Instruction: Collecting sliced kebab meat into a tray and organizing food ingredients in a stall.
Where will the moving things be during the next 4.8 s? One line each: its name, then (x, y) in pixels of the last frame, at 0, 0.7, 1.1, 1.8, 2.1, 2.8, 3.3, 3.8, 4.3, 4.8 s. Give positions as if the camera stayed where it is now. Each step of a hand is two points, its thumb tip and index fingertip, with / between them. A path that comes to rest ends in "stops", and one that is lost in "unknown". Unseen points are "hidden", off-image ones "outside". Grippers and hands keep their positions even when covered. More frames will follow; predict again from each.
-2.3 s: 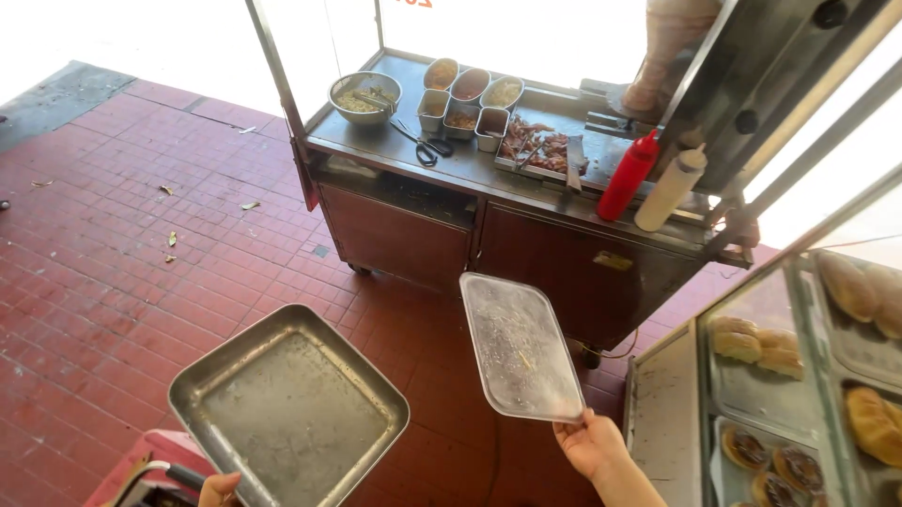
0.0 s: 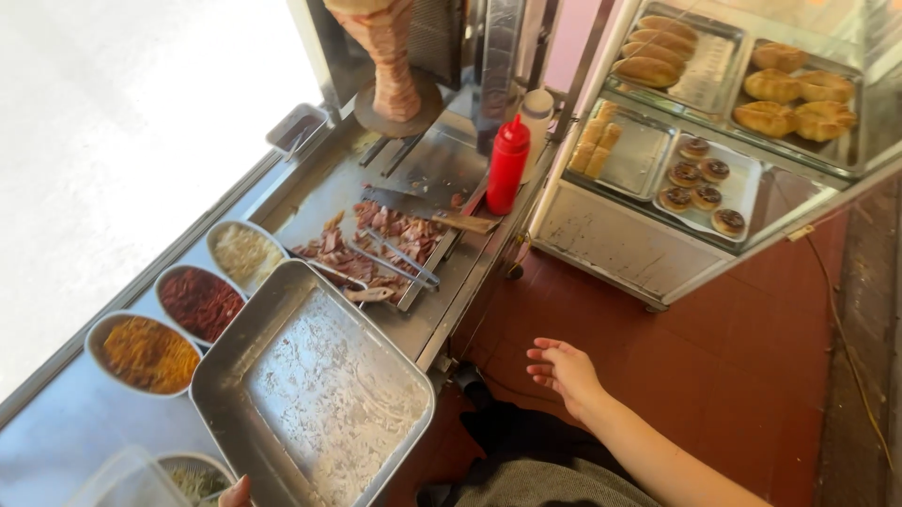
rectangular metal tray: hidden hidden (300, 383) outside outside (260, 423) (260, 416) (252, 386) (246, 417) (252, 414)
long knife with wooden handle: (427, 210) (416, 207) (423, 193) (422, 189) (422, 183) (425, 186) (411, 194) (426, 173) stops
metal tongs: (395, 262) (395, 262) (395, 262) (395, 262) (395, 262) (395, 262) (395, 262) (395, 262) (387, 228) (373, 239)
right hand: (545, 349)/(536, 341) (477, 226)/(483, 213) (487, 214)/(489, 197) (439, 227)/(439, 194) (412, 230)/(407, 207) (468, 202)/(454, 180) (468, 208)/(450, 187) (456, 212)/(447, 185) (417, 243)/(420, 232) (393, 231)/(389, 217)

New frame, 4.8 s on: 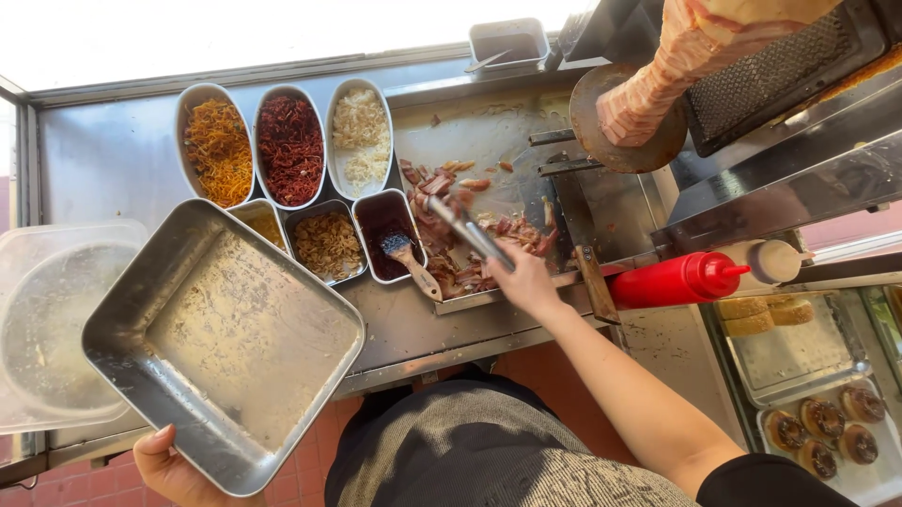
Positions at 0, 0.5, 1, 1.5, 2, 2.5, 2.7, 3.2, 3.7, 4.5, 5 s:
rectangular metal tray: (223, 344) (275, 316) (405, 240) (302, 249) (301, 256) (343, 253) (347, 250) (389, 236) (304, 265) (327, 257) (369, 243)
metal tongs: (469, 232) (452, 236) (492, 239) (560, 256) (514, 277) (494, 278) (512, 269) (486, 257) (538, 232) (484, 246) (429, 277)
bunch of sliced kebab meat: hidden (430, 195) (457, 196) (320, 253) (320, 259) (358, 255) (362, 253) (399, 247) (331, 268) (347, 259) (376, 245)
left hand: (165, 423)/(179, 372) (204, 383)/(222, 346) (353, 270)/(363, 264) (252, 297)/(266, 274) (242, 307)/(259, 282) (285, 287)/(301, 262) (291, 284)/(306, 262) (335, 277)/(343, 271) (248, 325)/(263, 296) (270, 300)/(282, 282) (319, 283)/(324, 282)
right hand: (494, 257)/(503, 236) (468, 259)/(473, 237) (516, 281)/(521, 247) (565, 289)/(584, 265) (526, 306)/(534, 292) (508, 310)/(513, 282) (524, 305)/(532, 278) (504, 317)/(515, 268) (538, 264)/(553, 247) (499, 280)/(505, 252) (464, 317)/(466, 269)

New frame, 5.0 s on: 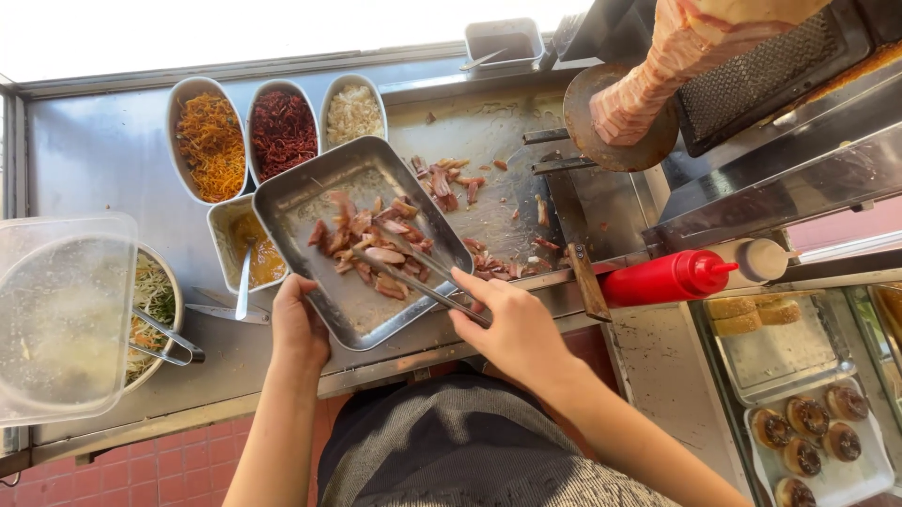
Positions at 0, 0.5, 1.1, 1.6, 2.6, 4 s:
rectangular metal tray: (362, 241) (258, 270) (275, 281) (353, 245) (261, 315) (273, 310)
metal tongs: (420, 273) (506, 197) (436, 225) (412, 263) (428, 189) (461, 197)
bunch of sliced kebab meat: (369, 242) (282, 268) (299, 277) (365, 250) (284, 309) (295, 304)
left hand: (312, 280)/(318, 280) (212, 331)/(222, 305) (223, 337)/(235, 307) (295, 281)/(298, 284) (213, 377)/(223, 349) (219, 376)/(228, 348)
right hand: (456, 314)/(457, 265) (508, 225)/(525, 212) (454, 254)/(460, 233) (459, 299)/(461, 255) (444, 218)/(452, 195) (480, 229)/(486, 204)

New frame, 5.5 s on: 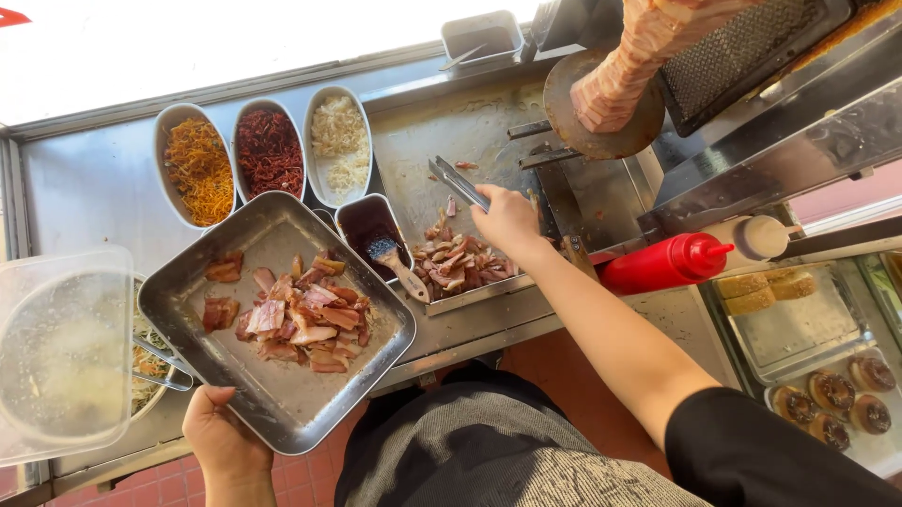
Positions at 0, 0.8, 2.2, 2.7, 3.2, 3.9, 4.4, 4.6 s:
rectangular metal tray: (276, 321) (280, 310) (332, 295) (321, 285) (330, 279) (341, 272) (355, 261) (346, 266)
long knife with wooden handle: (568, 230) (568, 230) (568, 230) (568, 230) (595, 234) (581, 269) (602, 269) (611, 274)
metal tongs: (461, 186) (480, 228) (601, 264) (555, 257) (565, 261) stops
bunch of sliced kebab meat: (303, 314) (308, 305) (359, 297) (352, 287) (360, 283) (370, 277) (386, 268) (376, 271)
left hand: (225, 388)/(234, 354) (229, 376)/(243, 344) (276, 344)/(293, 310) (238, 363)/(259, 326) unknown
right hand: (478, 211)/(478, 193) (499, 250)/(500, 232) (571, 286)/(581, 266) (533, 282)/(554, 270) (631, 284)/(633, 257) (623, 319)/(628, 289) (650, 317)/(652, 298) (665, 320)/(668, 303)

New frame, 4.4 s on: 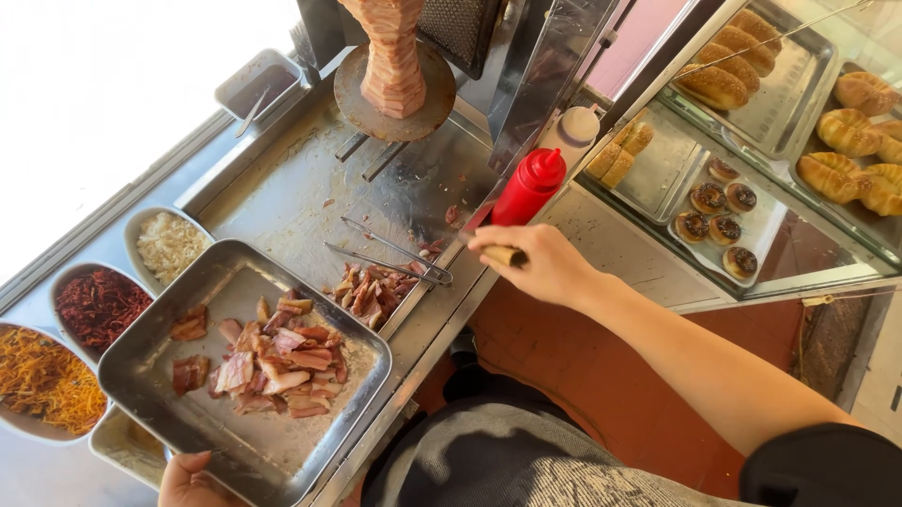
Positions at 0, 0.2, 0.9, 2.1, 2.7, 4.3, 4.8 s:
rectangular metal tray: (244, 373) (241, 382) (244, 386) (242, 391) (250, 396) (221, 426) (224, 423)
long knife with wooden handle: (458, 234) (465, 233) (456, 234) (469, 211) (432, 263) (431, 224) (401, 217)
metal tongs: (389, 253) (389, 253) (389, 253) (389, 253) (389, 253) (389, 253) (327, 273)
bunch of sliced kebab meat: (279, 359) (274, 367) (278, 372) (274, 375) (282, 379) (256, 406) (251, 398)
left hand: (206, 455)/(214, 414) (197, 465)/(206, 422) (208, 463)/(194, 415) (203, 470)/(196, 420) (208, 478)/(211, 431) outside/(193, 506) outside/(192, 472)
right hand: (484, 256)/(476, 240) (493, 252)/(486, 237) (470, 235)/(471, 227) (475, 242)/(476, 233) (463, 302)/(461, 290) (454, 235)/(457, 224) (402, 287)/(392, 252)

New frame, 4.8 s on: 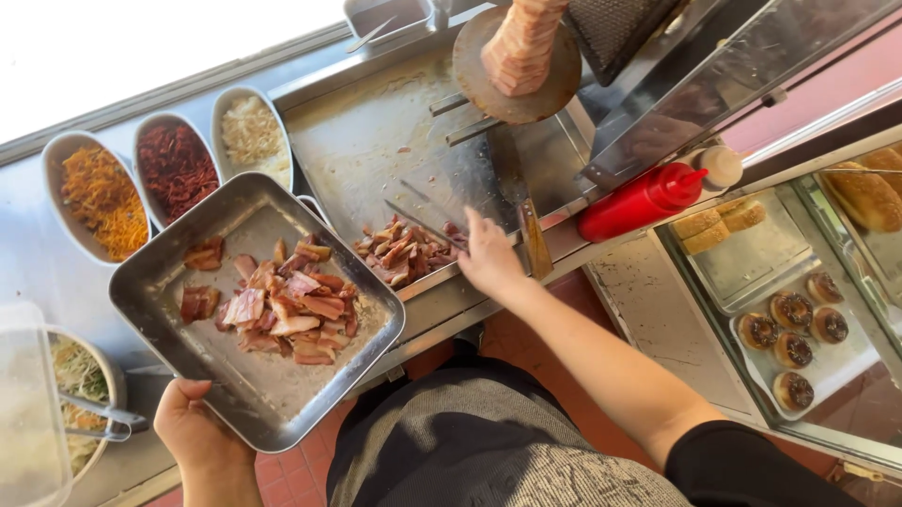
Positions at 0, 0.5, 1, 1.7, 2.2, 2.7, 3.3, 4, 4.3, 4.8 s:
rectangular metal tray: (257, 311) (240, 317) (242, 331) (274, 312) (324, 269) (299, 269) (206, 338) (228, 369) (221, 376) (244, 354)
metal tongs: (430, 218) (488, 231) (443, 242) (418, 217) (133, 467) (250, 411) (431, 200) (369, 252) (378, 261) (390, 244)
bunch of sliced kebab meat: (287, 299) (272, 309) (271, 321) (295, 308) (343, 272) (323, 273) (245, 334) (262, 358) (258, 366) (277, 352)
left hand: (200, 382)/(213, 344) (188, 393)/(200, 355) (191, 410)/(203, 367) (219, 376)/(228, 345) (270, 328)/(281, 311) (251, 334)/(258, 330) (161, 422)/(170, 375) (183, 456)/(190, 419) (184, 468)/(189, 426) (200, 432)/(204, 395)
right hand: (462, 252)/(466, 214) (531, 232)/(531, 228) (481, 232)/(480, 242) (496, 213)/(479, 200) (426, 303)/(401, 252) (443, 321)/(421, 293) (476, 209)/(476, 187) (448, 229)/(425, 220) (467, 233)/(442, 232) (467, 229)/(453, 212)

